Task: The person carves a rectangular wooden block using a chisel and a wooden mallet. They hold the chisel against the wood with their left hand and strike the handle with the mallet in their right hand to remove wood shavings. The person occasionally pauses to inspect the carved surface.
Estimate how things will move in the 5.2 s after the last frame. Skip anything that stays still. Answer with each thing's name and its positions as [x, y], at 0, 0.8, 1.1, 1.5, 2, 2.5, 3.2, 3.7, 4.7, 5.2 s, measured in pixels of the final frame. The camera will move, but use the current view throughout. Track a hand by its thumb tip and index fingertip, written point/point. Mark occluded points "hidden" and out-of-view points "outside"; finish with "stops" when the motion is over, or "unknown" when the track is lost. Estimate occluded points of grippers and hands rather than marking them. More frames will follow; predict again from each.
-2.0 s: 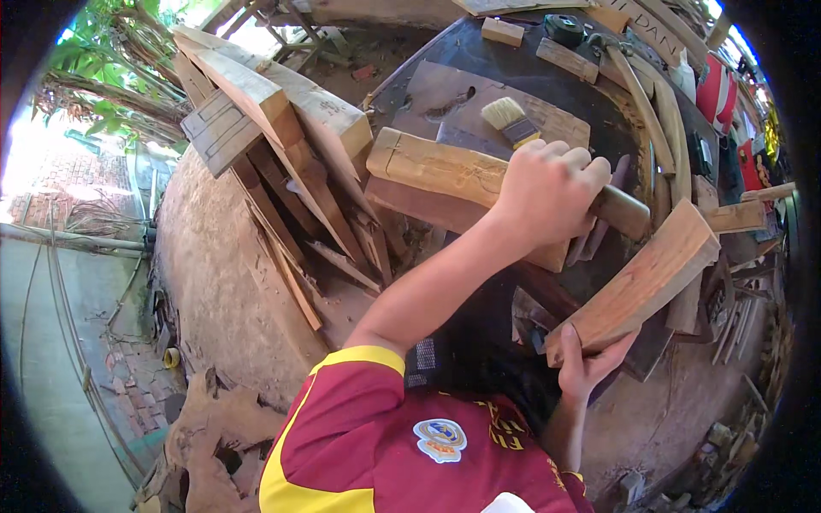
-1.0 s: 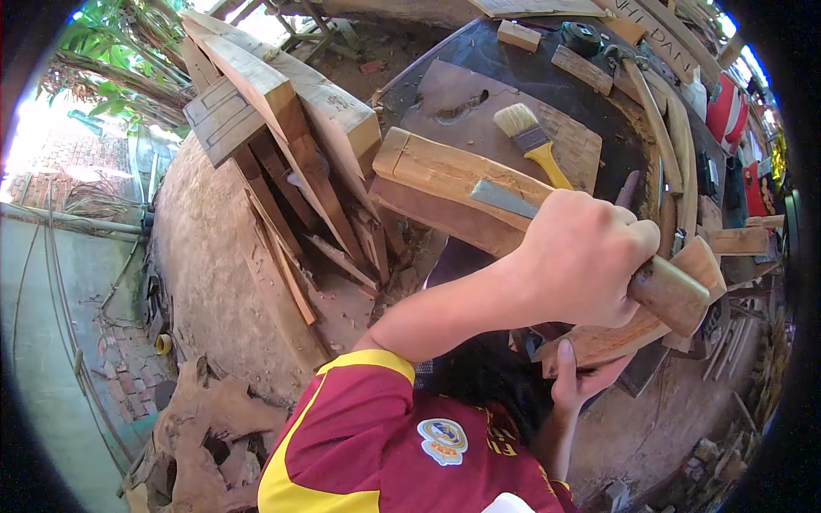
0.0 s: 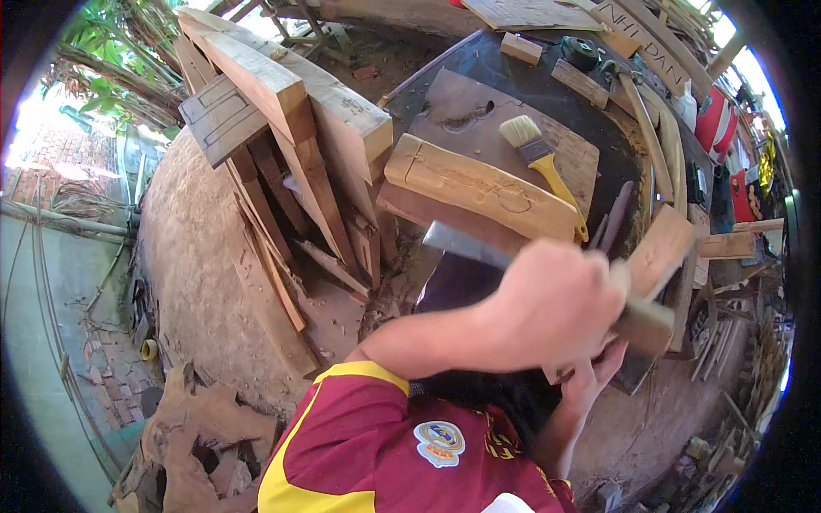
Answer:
chisel with wooden handle: [634, 321] [539, 340] [629, 366] [578, 354] [577, 343] [656, 255] [669, 226] [680, 223] [671, 227] [656, 223]
curved wooden club mallet: [645, 272] [602, 252] [606, 242] [623, 244] [594, 213] [613, 163] [744, 331] [741, 274] [717, 280] [701, 272]
left hand: [591, 327]/[596, 297] [543, 321]/[527, 318] [606, 348]/[611, 326] [548, 344]/[562, 322] [550, 336]/[563, 312] [624, 260]/[628, 231] [639, 236]/[633, 212] [646, 242]/[637, 211] [635, 228]/[628, 208] [631, 224]/[623, 205]
right hand: [601, 344]/[621, 318] [562, 326]/[592, 276] [584, 316]/[586, 275] [587, 309]/[601, 267] [553, 293]/[584, 242] [550, 311]/[563, 264] [738, 327]/[764, 322] [695, 329]/[744, 322] [688, 327]/[721, 332] [661, 326]/[704, 319]

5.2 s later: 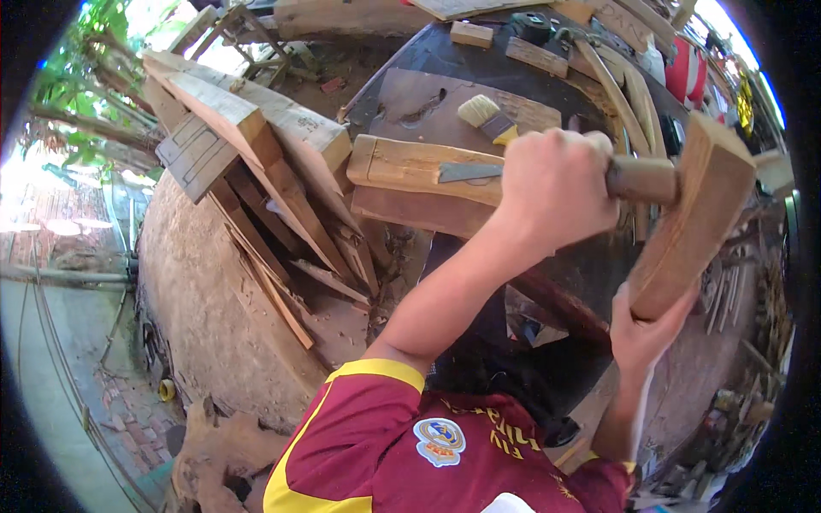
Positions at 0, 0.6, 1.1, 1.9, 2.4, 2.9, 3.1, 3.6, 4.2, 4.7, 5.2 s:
chisel with wooden handle: [629, 178] [612, 174] [613, 183] [580, 165] [623, 248] [627, 222] [622, 211] [624, 216] [629, 207] [620, 213] [607, 204]
curved wooden club mallet: [693, 221] [689, 224] [709, 242] [639, 217] [679, 247] [744, 351] [704, 243] [693, 248] [736, 354] [727, 342] [660, 257]
left hand: [603, 185]/[589, 167] [589, 182]/[578, 167] [585, 190]/[573, 174] [564, 184]/[551, 165] [583, 250]/[582, 226] [587, 233]/[581, 208] [583, 227]/[577, 206] [590, 227]/[582, 203] [591, 222]/[585, 198] [585, 219]/[579, 197] [578, 214]/[571, 192]
right hand: [660, 285]/[704, 269] [648, 287]/[698, 264] [660, 289]/[709, 281] [623, 283]/[666, 253] [621, 298]/[674, 283] [711, 323]/[749, 335] [655, 313]/[718, 309] [659, 312]/[702, 286] [702, 331]/[729, 332] [676, 324]/[706, 324] [624, 316]/[682, 308]

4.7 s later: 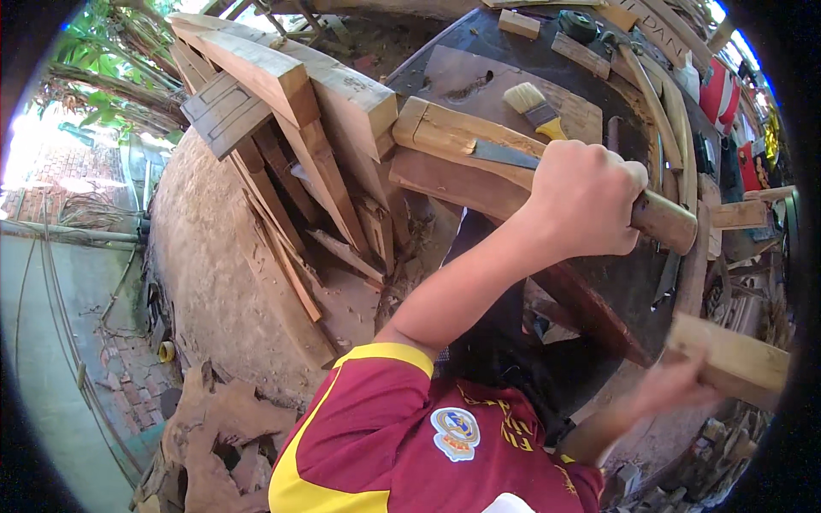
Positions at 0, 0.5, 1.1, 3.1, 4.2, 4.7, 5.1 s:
chisel with wooden handle: [653, 215] [642, 206] [608, 171] [642, 180] [634, 182] [596, 170] [632, 205]
curved wooden club mallet: [731, 360] [681, 266] [707, 266] [706, 242] [702, 242] [708, 263] [707, 300]
left hand: [620, 216]/[617, 194] [613, 211]/[609, 189] [583, 180]/[575, 158] [612, 187]/[605, 167] [604, 185]/[599, 162] [569, 177]/[563, 153] [597, 208]/[593, 185]
right hand: [687, 334]/[714, 341] [641, 319]/[695, 320] [646, 312]/[698, 298] [666, 289]/[715, 270] [663, 307]/[709, 300] [642, 305]/[696, 292] [651, 317]/[696, 311]

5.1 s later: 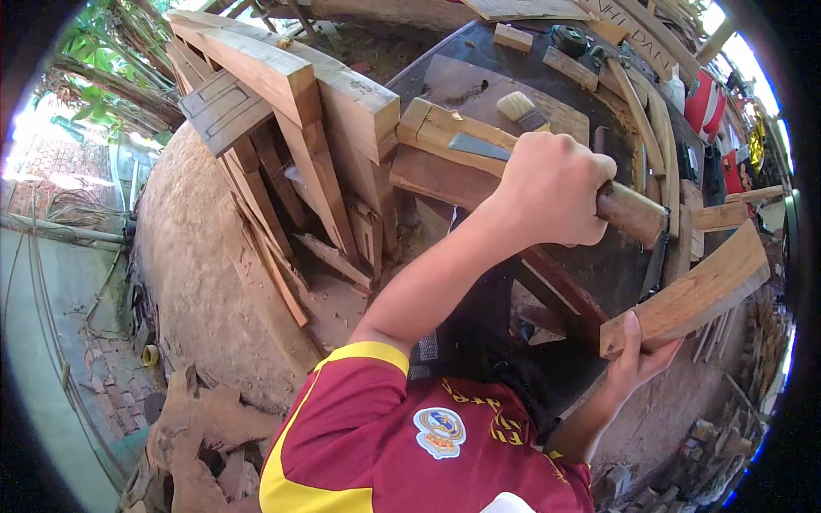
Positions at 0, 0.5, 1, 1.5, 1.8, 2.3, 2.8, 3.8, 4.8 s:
chisel with wooden handle: [621, 206] [629, 167] [626, 171] [619, 166] [624, 163] [617, 162] [622, 159] [612, 166] [616, 168]
curved wooden club mallet: [693, 298] [720, 289] [675, 217] [724, 254] [670, 215] [725, 276] [740, 326] [644, 217] [700, 285]
left hand: [588, 209]/[584, 188] [599, 176]/[594, 157] [598, 176]/[592, 154] [595, 174]/[590, 153] [592, 168]/[585, 149] [592, 171]/[588, 148] [595, 169]/[585, 151] [585, 176]/[579, 158] [583, 178]/[579, 159]
right hand: [639, 315]/[682, 308] [700, 286]/[734, 288] [654, 284]/[700, 270] [675, 295]/[728, 292] [644, 275]/[699, 264] [681, 302]/[732, 305] [709, 303]/[742, 313] [638, 281]/[687, 260] [660, 281]/[704, 280]

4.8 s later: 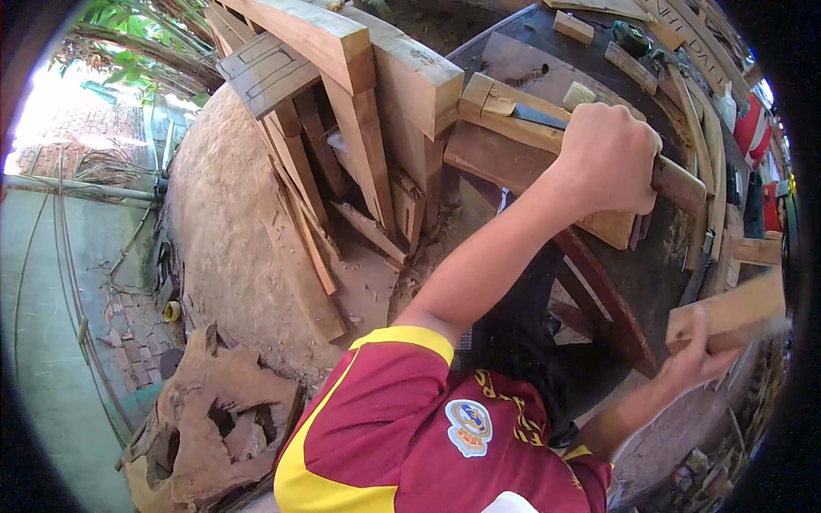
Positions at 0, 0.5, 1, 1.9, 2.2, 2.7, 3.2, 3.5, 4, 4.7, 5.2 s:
chisel with wooden handle: [670, 180] [666, 182] [667, 186] [661, 161] [657, 156] [640, 192] [624, 203] [567, 165] [389, 132] [427, 101] [461, 135]
curved wooden club mallet: [729, 313] [726, 285] [750, 350] [744, 313] [715, 232] [700, 278] [698, 268] [693, 266] [697, 278] [698, 284] [698, 289]
left hand: [637, 184]/[634, 164] [632, 185]/[630, 162] [634, 183]/[630, 166] [630, 162]/[630, 140] [628, 159]/[628, 135] [614, 189]/[612, 170] [599, 201]/[605, 177] [596, 120]/[580, 123] [464, 110]/[448, 132] [457, 98]/[440, 98] [476, 135]/[466, 119]
right hand: [693, 302]/[733, 308] [678, 290]/[724, 291] [735, 311]/[753, 331] [713, 301]/[754, 315] [671, 285]/[718, 270] [651, 305]/[696, 311] [646, 302]/[690, 302] [647, 300]/[690, 296] [655, 307]/[690, 300] [660, 312]/[690, 294] [664, 314]/[690, 293]

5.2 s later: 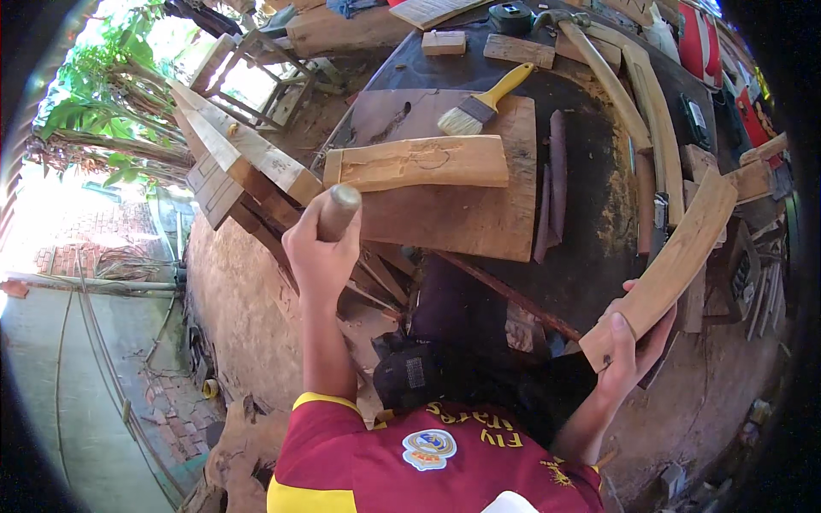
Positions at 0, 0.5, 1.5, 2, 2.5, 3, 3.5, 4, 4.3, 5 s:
chisel with wooden handle: [337, 212] [344, 191] [324, 201] [307, 191] [297, 211] [302, 238] [455, 243] [440, 252] [514, 237] [570, 151]
rectangular wooden block with carved markings: [417, 163] [417, 163] [417, 163] [417, 163] [425, 188] stops
left hand: [351, 206]/[338, 195] [354, 180]/[341, 177] [346, 179]/[331, 179] [336, 177]/[313, 168] [338, 198]/[321, 195] [316, 231]/[307, 215] [437, 263]/[446, 185] [420, 265]/[438, 196] [476, 256]/[488, 212] [555, 166]/[534, 133]

